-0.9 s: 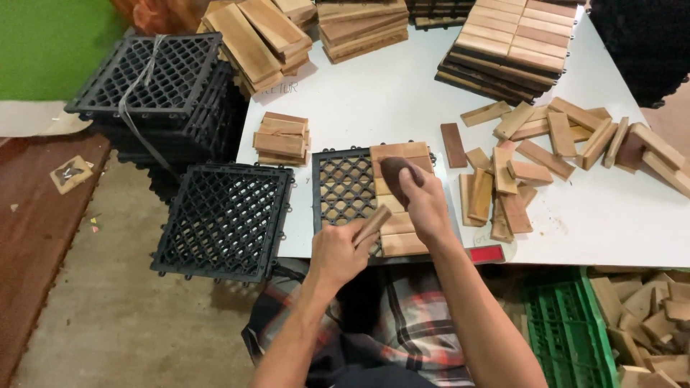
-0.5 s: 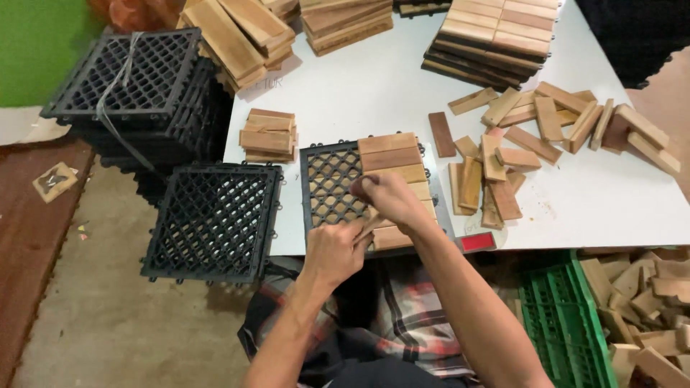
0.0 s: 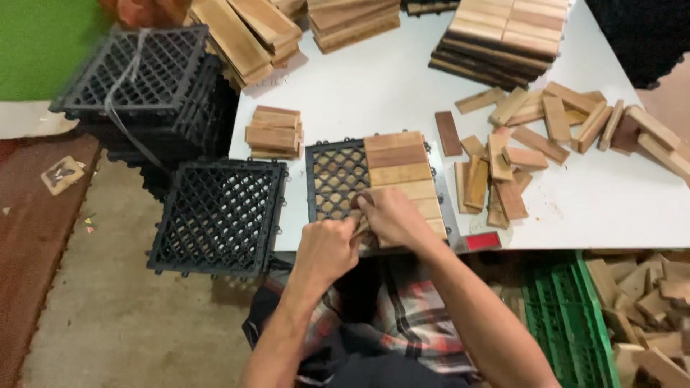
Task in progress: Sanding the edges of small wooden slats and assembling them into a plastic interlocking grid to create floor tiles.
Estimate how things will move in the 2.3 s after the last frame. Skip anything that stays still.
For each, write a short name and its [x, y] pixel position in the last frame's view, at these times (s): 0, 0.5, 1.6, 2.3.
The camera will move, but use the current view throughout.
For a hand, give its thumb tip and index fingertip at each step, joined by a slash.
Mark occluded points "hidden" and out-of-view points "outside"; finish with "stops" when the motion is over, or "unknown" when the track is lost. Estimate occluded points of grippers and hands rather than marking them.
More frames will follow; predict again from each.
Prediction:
small light wooden slat: [358, 226] [353, 222] [354, 227] [351, 243]
dark brown sandpaper piece: [360, 202] hidden hidden [377, 207]
left hand: [359, 238]/[349, 238] [359, 228]/[350, 237] [360, 230]/[350, 236] [360, 257]/[357, 250]
right hand: [353, 203]/[360, 213] [359, 204]/[350, 179] [359, 212]/[342, 193] [367, 199]/[355, 181]

